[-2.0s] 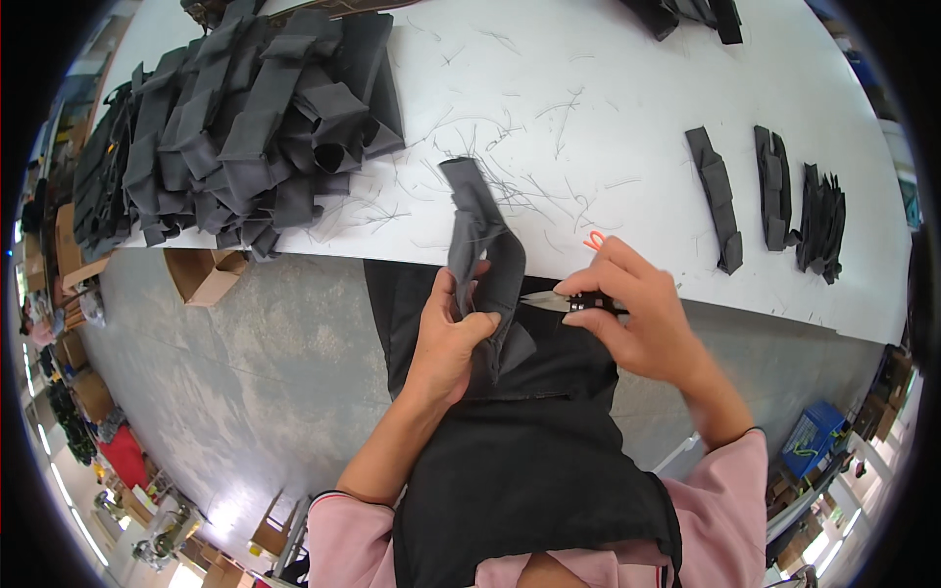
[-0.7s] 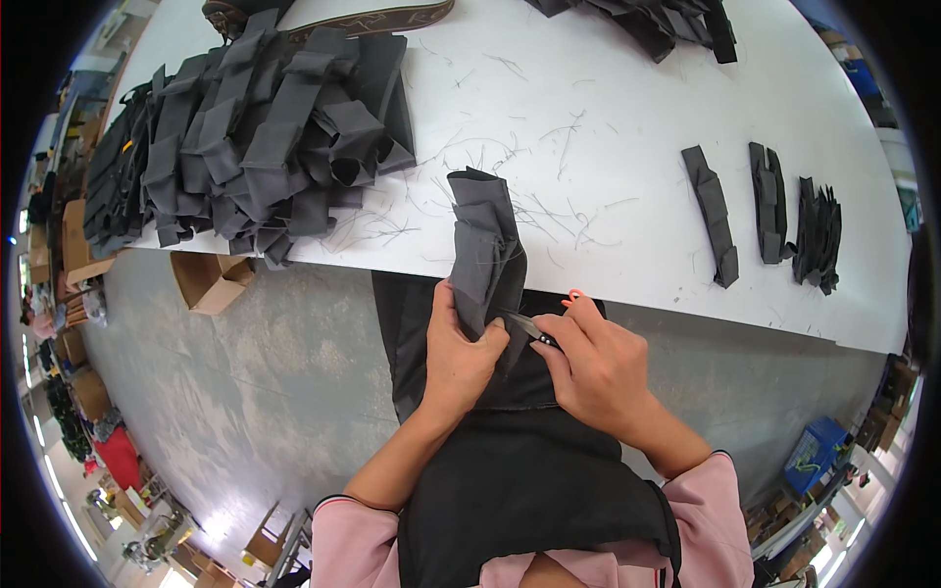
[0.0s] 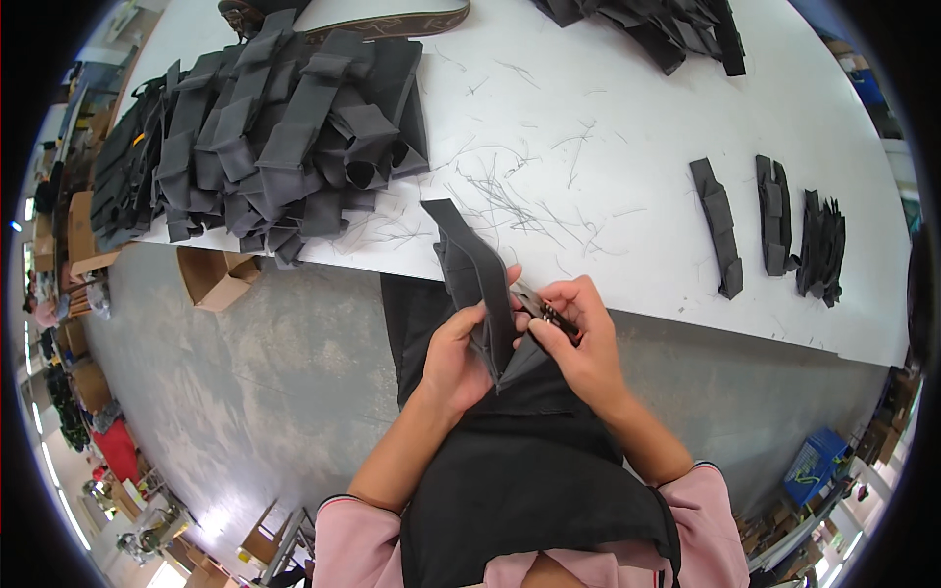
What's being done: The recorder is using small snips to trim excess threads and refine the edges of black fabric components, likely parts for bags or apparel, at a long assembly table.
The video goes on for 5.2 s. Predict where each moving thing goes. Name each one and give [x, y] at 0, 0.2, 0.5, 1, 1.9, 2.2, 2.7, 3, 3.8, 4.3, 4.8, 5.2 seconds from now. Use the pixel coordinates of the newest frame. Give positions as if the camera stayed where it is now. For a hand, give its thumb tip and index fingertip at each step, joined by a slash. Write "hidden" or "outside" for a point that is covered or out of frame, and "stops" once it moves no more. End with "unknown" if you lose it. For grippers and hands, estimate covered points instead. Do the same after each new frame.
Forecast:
black fabric strip with loops: [478, 288] [480, 273] [465, 277] [466, 287] [472, 280] [481, 288] [485, 294] [488, 298] [482, 300] [470, 299] [473, 310] [475, 315]
thread snips with orange loop: [544, 310] [517, 334] [518, 381] [515, 368] [525, 335] [514, 333] [527, 338] [525, 348] [513, 342] [546, 341] [533, 349] [534, 358]
left hand: [486, 301]/[514, 275] [475, 279]/[511, 264] [416, 265]/[486, 242] [422, 258]/[489, 262] [443, 273]/[492, 272] [472, 280]/[493, 271] [469, 276]/[495, 278] [464, 279]/[495, 282] [452, 284]/[486, 289] [438, 284]/[471, 282] [445, 287]/[479, 285] [450, 288]/[480, 290]
right hand: [528, 336]/[541, 301] [522, 333]/[514, 308] [508, 395]/[502, 365] [511, 374]/[517, 349] [525, 343]/[526, 318] [527, 343]/[517, 318] [523, 351]/[521, 329] [524, 351]/[522, 334] [513, 352]/[516, 333] [543, 349]/[548, 329] [537, 351]/[539, 334] [538, 361]/[539, 346]

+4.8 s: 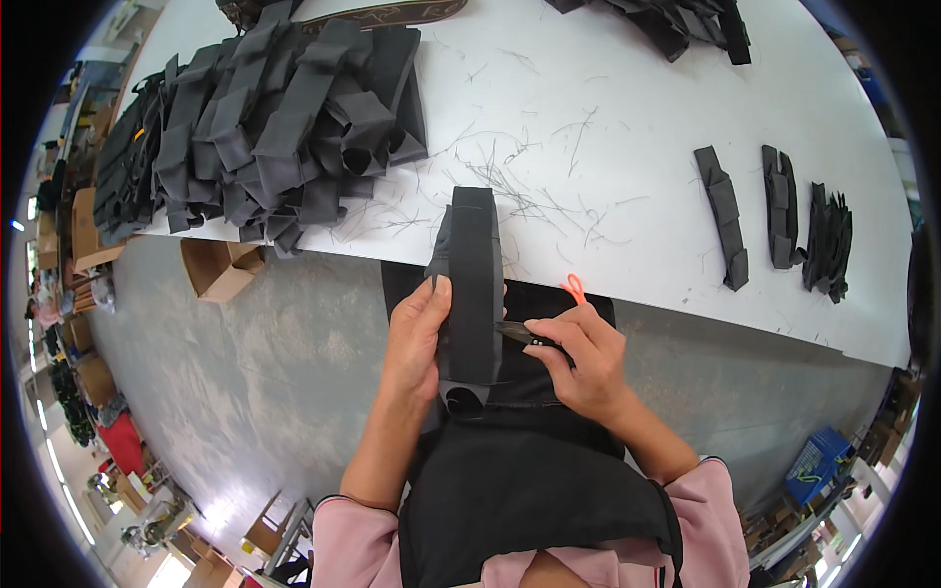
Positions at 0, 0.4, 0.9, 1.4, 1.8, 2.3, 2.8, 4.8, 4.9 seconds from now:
black fabric strip with loops: [470, 298] [473, 303] [463, 293] [459, 287] [461, 288] [463, 288] [464, 276] [483, 318] [483, 319]
thread snips with orange loop: [532, 338] [533, 348] [529, 327] [479, 343] [478, 346] [469, 346] [501, 341] [515, 296] [514, 296]
left hand: [442, 275]/[477, 272] [447, 276]/[479, 278] [437, 281]/[463, 287] [460, 287]/[464, 311] [472, 283]/[482, 307] [477, 284]/[485, 311] [432, 269]/[485, 286] [495, 311]/[501, 287] [495, 312]/[501, 287]
right hand: [536, 341]/[538, 323] [537, 351]/[537, 335] [524, 341]/[529, 317] [484, 351]/[486, 332] [476, 351]/[475, 329] [472, 353]/[470, 335] [469, 343]/[482, 310] [526, 305]/[520, 280] [526, 305]/[520, 281]

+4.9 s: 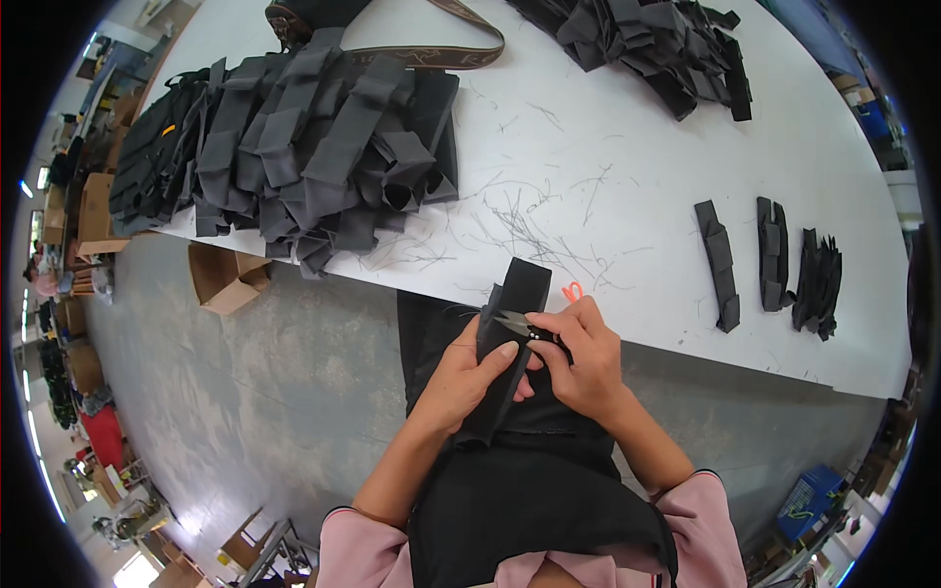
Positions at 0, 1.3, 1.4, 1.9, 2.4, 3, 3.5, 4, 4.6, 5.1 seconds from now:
black fabric strip with loops: [503, 350] [587, 343] [594, 330] [724, 313] [711, 312] [640, 329] [604, 320] [533, 316] [540, 327] [549, 329]
thread snips with orange loop: [534, 331] [684, 363] [685, 356] [723, 350] [724, 317] [722, 269] [680, 299] [610, 288] [619, 299] [592, 297]
left hand: [516, 344]/[520, 323] [604, 334]/[621, 303] [608, 328]/[624, 295] [705, 331]/[734, 320] [718, 327]/[711, 242] [658, 298]/[650, 278] [624, 300]/[612, 264] [549, 297]/[536, 255] [555, 310]/[541, 258] [569, 317]/[556, 260]
right hand: [543, 340]/[540, 318] [667, 352]/[676, 344] [674, 349]/[685, 340] [715, 353]/[725, 353] [739, 301]/[730, 305] [711, 270]/[727, 250] [667, 308]/[679, 282] [607, 297]/[616, 272] [610, 301]/[620, 279] [595, 305]/[599, 277]

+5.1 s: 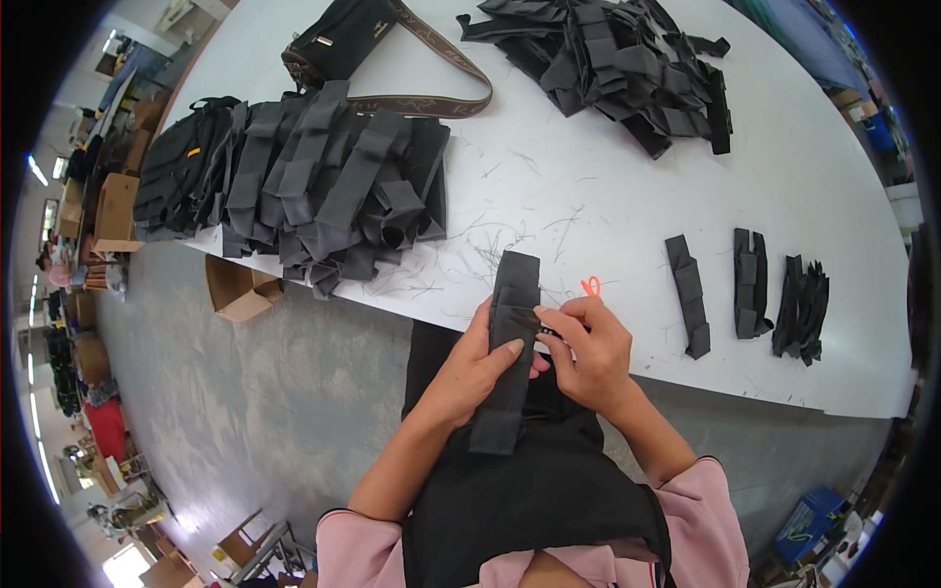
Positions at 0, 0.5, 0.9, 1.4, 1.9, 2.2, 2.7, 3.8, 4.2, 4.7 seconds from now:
black fabric strip with loops: [507, 353] [512, 357] [512, 362] [513, 356] [506, 342] [507, 332] [505, 332] [518, 334] stops
thread snips with orange loop: [541, 328] [541, 331] [539, 337] [549, 328] [532, 354] [577, 327] [566, 318] [546, 326] stops
left hand: [522, 344]/[518, 296] [526, 348]/[530, 311] [523, 353]/[530, 323] [520, 344]/[525, 320] [502, 332]/[508, 325] [507, 336]/[505, 310] [501, 334]/[509, 316] [512, 349]/[509, 313] stops
right hand: [546, 334]/[545, 312] [543, 338]/[541, 317] [542, 345]/[542, 322] [538, 336]/[548, 316] [518, 356]/[526, 353] [543, 339]/[550, 340] [558, 327]/[566, 305] [546, 330]/[539, 304] stops

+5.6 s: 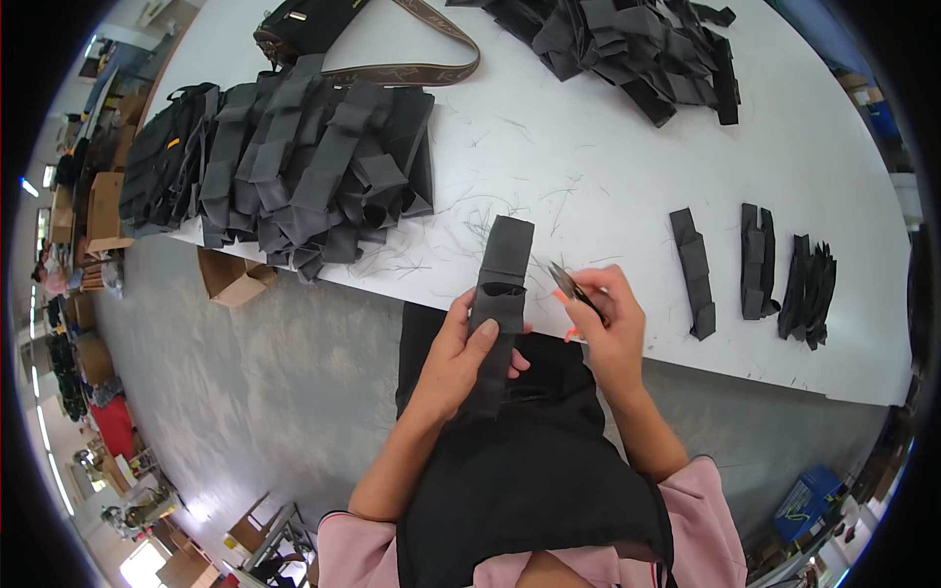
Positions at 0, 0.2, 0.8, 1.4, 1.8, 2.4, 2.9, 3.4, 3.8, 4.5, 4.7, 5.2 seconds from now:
black fabric strip with loops: [497, 313] [500, 312] [480, 299] [471, 294] [465, 293] [465, 296] [465, 295] [464, 294] [463, 295] [472, 293] [485, 302] [493, 315]
thread snips with orange loop: [576, 293] [544, 332] [540, 334] [519, 328] [519, 329] [514, 327] [510, 325] [514, 326] [512, 325] [539, 320] [511, 327] [514, 336]
left hand: [494, 321]/[498, 294] [492, 315]/[500, 296] [474, 308]/[478, 279] [470, 314]/[460, 281] [466, 311]/[458, 280] [465, 312]/[452, 280] [466, 313]/[454, 283] [465, 311]/[450, 282] [465, 311]/[451, 282] [467, 305]/[470, 281] [470, 307]/[481, 286] [493, 336]/[487, 302]
right hand: [556, 312]/[562, 289] [526, 330]/[525, 316] [530, 343]/[543, 318] [515, 337]/[523, 311] [517, 338]/[527, 311] [512, 336]/[520, 311] [509, 332]/[515, 311] [518, 336]/[519, 312] [511, 334]/[515, 312] [520, 334]/[529, 303] [508, 331]/[507, 307] [502, 345]/[494, 314]

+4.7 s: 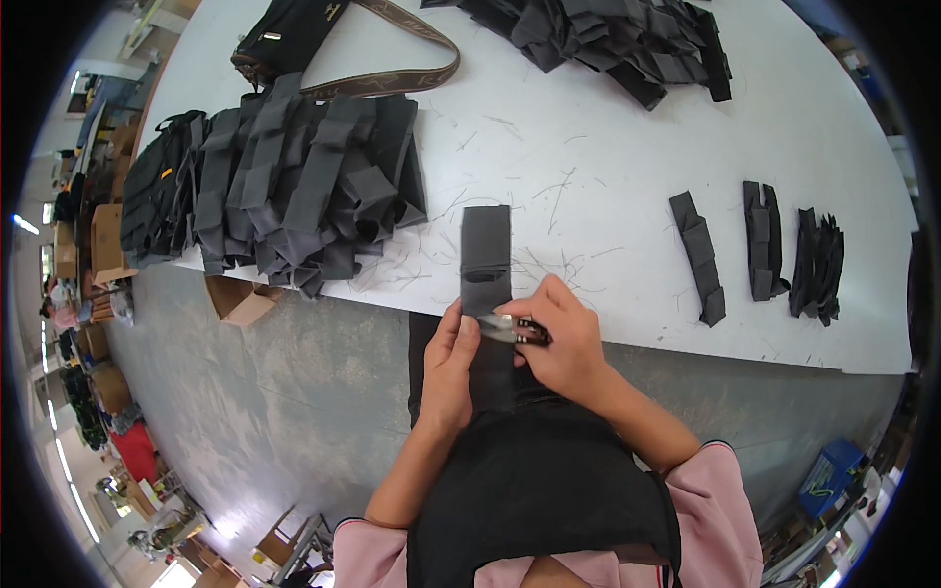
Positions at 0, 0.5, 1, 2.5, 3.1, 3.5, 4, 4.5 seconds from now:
black fabric strip with loops: [487, 306] [496, 318] [494, 339] [503, 337] [505, 336] [479, 316] [450, 290] [443, 290]
thread snips with orange loop: [515, 329] [518, 339] [512, 332] [522, 344] [523, 308] [546, 291] [531, 375] [529, 375]
left hand: [471, 313]/[482, 290] [498, 339]/[490, 306] [494, 362]/[492, 308] [505, 357]/[501, 318] [507, 355]/[499, 316] [481, 319]/[485, 299] [440, 281]/[455, 272] [433, 280]/[450, 273]
right hand: [512, 334]/[509, 310] [506, 348]/[496, 318] [525, 340]/[506, 323] [533, 347]/[524, 329] [536, 313]/[524, 294] [538, 304]/[539, 284] [533, 383]/[531, 364] [536, 380]/[530, 364]

